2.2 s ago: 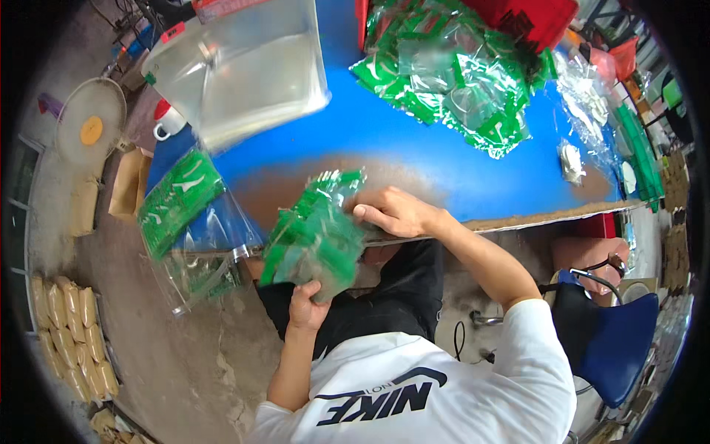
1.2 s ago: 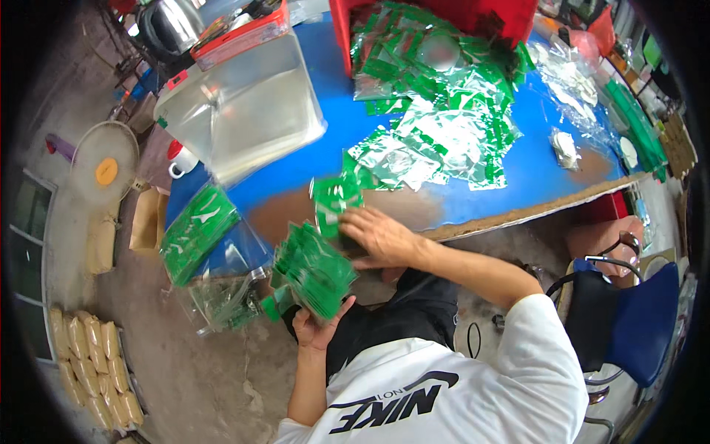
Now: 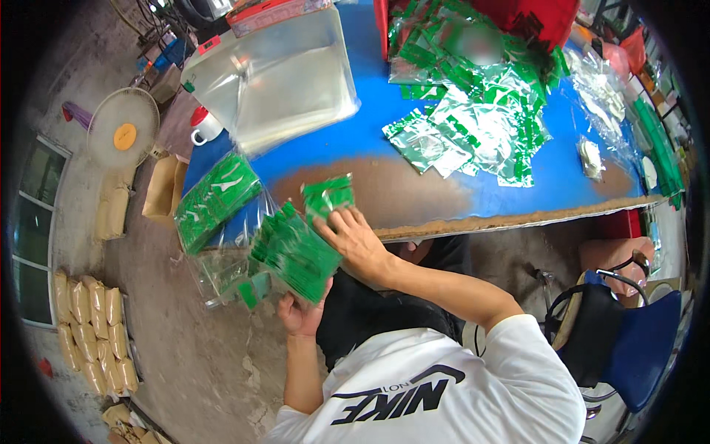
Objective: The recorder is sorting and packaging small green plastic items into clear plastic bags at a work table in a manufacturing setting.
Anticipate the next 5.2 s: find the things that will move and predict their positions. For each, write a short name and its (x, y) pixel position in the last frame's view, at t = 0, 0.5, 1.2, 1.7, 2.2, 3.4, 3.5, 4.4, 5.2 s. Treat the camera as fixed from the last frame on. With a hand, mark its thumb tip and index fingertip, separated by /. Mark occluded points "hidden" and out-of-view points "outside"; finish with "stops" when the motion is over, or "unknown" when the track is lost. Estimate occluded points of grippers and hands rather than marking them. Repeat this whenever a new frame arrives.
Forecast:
stack of green and clear sachets: (295, 253) (320, 242) (323, 242) (346, 185) (349, 176) (376, 175) (375, 175) (367, 243) (360, 229)
left hand: (283, 296)/(291, 264) (311, 285)/(319, 255) (330, 276)/(328, 251) (353, 222)/(330, 166) (354, 205)/(318, 154) (378, 210)/(347, 163) (376, 210)/(350, 167) (318, 227)/(323, 212) (248, 232)/(245, 216)
right hand: (338, 245)/(319, 218) (375, 215)/(380, 201) (342, 266)/(356, 195) (362, 223)/(372, 160) (358, 214)/(370, 158) (384, 181)/(391, 161) (379, 199)/(393, 150) (359, 258)/(356, 227) (368, 213)/(362, 202)

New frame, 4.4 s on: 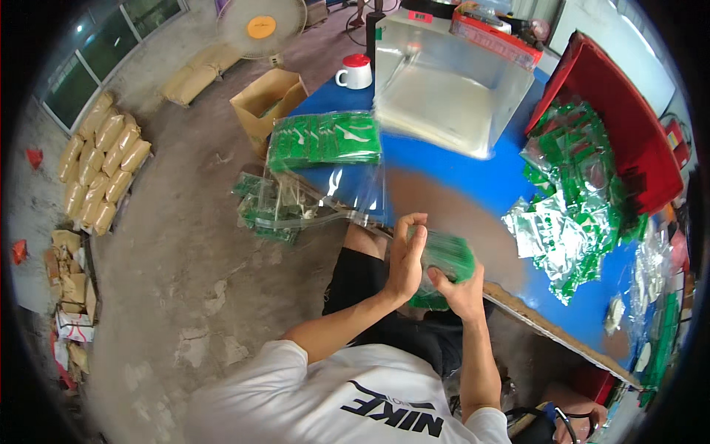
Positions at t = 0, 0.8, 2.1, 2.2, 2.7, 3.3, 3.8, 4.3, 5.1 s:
stack of green and clear sachets: (444, 264) (439, 249) (407, 204) (388, 220) (387, 210) (439, 194) (456, 182) (461, 187) hidden
clear zip bag filled with green sachets: (328, 153) (332, 151) (361, 150) (364, 152) (400, 179) (435, 188) (429, 190) (437, 204) (438, 213)
left hand: (420, 226)/(424, 216) (339, 186)/(345, 171) (378, 161)/(374, 157) (382, 163)/(379, 158) (427, 166)/(430, 163) (505, 225)/(504, 215) (406, 172)/(409, 160) (416, 195)/(407, 169) (432, 188)/(423, 159)
right hand: (428, 272)/(439, 246) (459, 241)/(451, 229) (405, 185)/(400, 193) (387, 194)/(381, 198) (392, 155)/(378, 156) (490, 212)/(471, 200) (491, 180)/(454, 166) (499, 187)/(453, 169) (496, 204)/(488, 213)

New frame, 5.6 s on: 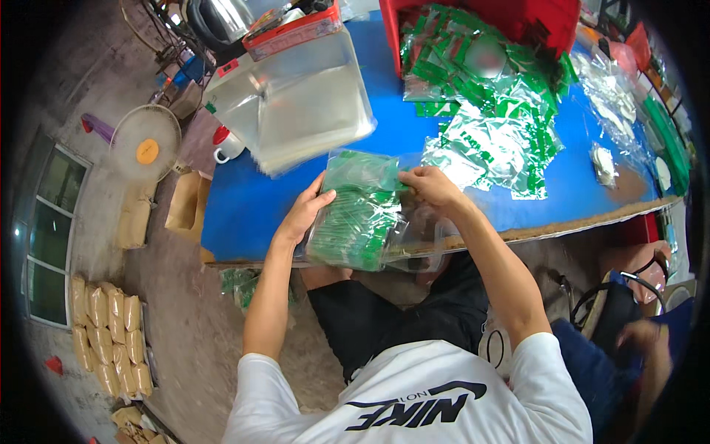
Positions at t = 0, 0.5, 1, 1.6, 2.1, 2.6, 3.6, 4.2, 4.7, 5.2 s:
clear zip bag filled with green sachets: (363, 212) (371, 213) (370, 212) (377, 204) (366, 210) (372, 209) (368, 208) (361, 210) (278, 209) (276, 217)
left hand: (337, 190)/(333, 169) (344, 190)/(339, 169) (345, 186)/(343, 164) (337, 188)/(338, 175) (334, 193)/(329, 179) (334, 191)/(331, 175) (320, 232)/(316, 182) (376, 220)/(367, 183) (278, 230)/(282, 201) (378, 264)/(380, 257)
right hand: (400, 171)/(407, 188) (415, 170)/(416, 173) (399, 164)/(410, 170) (410, 173)/(413, 194) (384, 164)/(394, 187) (394, 162)/(402, 181) (358, 233)/(349, 235) (473, 135)/(502, 124) (410, 175)/(427, 138) (392, 267)/(383, 232)

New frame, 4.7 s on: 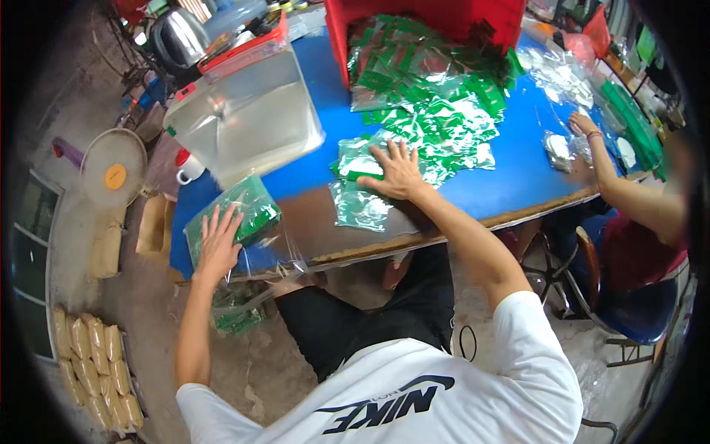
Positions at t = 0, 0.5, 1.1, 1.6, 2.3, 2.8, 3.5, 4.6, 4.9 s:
stack of green and clear sachets: hidden (324, 256) (334, 257) (329, 255) (324, 258) (319, 261) (322, 265) (380, 302) (351, 311)
left hand: (238, 245)/(239, 216) (334, 270)/(336, 263) (343, 274)/(340, 265) (334, 270)/(335, 260) (327, 275)/(328, 264) (327, 277)/(328, 265) (332, 284)/(333, 272) (361, 295)/(355, 284) (337, 310)/(328, 290)
right hand: (359, 183)/(374, 145) (345, 271)/(335, 239) (385, 199)/(400, 180) (369, 228)/(363, 206) (344, 202)/(344, 182) (351, 229)/(351, 215) (346, 228)/(348, 233) (383, 284)/(369, 268) (383, 264)/(370, 230)

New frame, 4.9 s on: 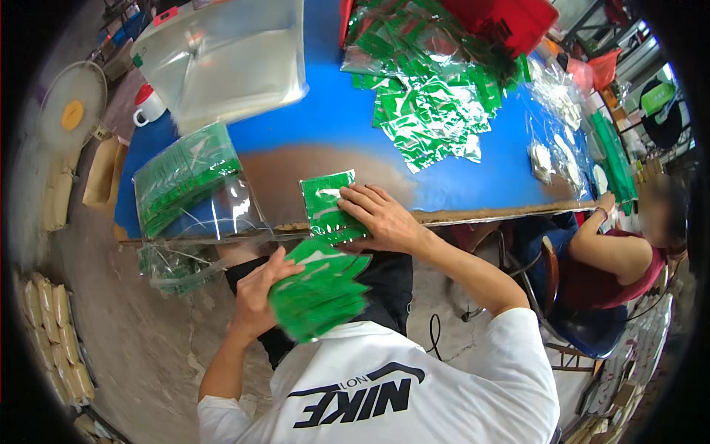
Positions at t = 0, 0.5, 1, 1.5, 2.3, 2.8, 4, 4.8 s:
stack of green and clear sachets: (317, 291) (311, 246) (347, 270) (282, 246) (294, 240) (338, 253) (308, 233) (286, 245)
left hand: (301, 288)/(293, 266) (310, 275)/(303, 252) (308, 275)/(323, 259) (278, 278)/(285, 250) (290, 282)/(297, 254) (325, 286)/(329, 265) (315, 273)/(304, 241) (285, 280)/(287, 250)
right hand: (352, 240)/(343, 201) (374, 189)/(376, 167) (343, 224)/(344, 225) (348, 162)/(346, 151) (345, 203)/(346, 158) (358, 149)/(358, 162) (387, 182)/(398, 156) (344, 229)/(353, 193)

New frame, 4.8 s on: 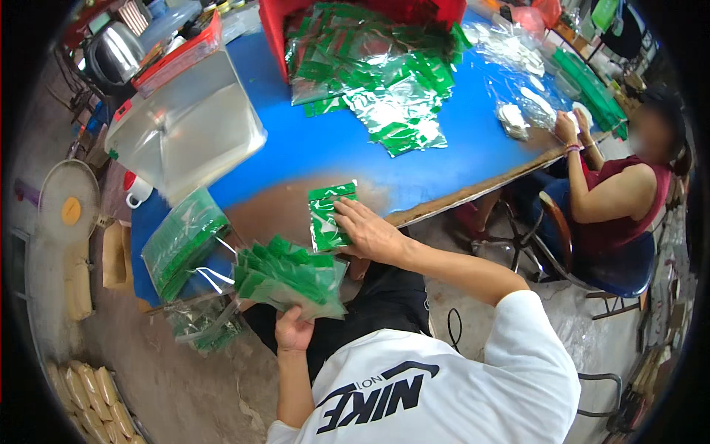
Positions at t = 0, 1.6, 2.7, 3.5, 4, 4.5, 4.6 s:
stack of green and clear sachets: (291, 277) (296, 192) (340, 235) (299, 262) (319, 284) (292, 275) (288, 276)
left hand: (297, 309)/(293, 282) (308, 205)/(265, 167) (346, 260)/(333, 226) (305, 274)/(307, 259) (329, 311)/(318, 282) (295, 316)/(297, 282) (280, 313)/(291, 278)
right hand: (339, 250)/(337, 214) (312, 225)/(313, 168) (317, 177)/(323, 157) (342, 248)/(330, 228) (373, 242)/(353, 223) (373, 238)/(371, 194) (357, 259)/(348, 214)

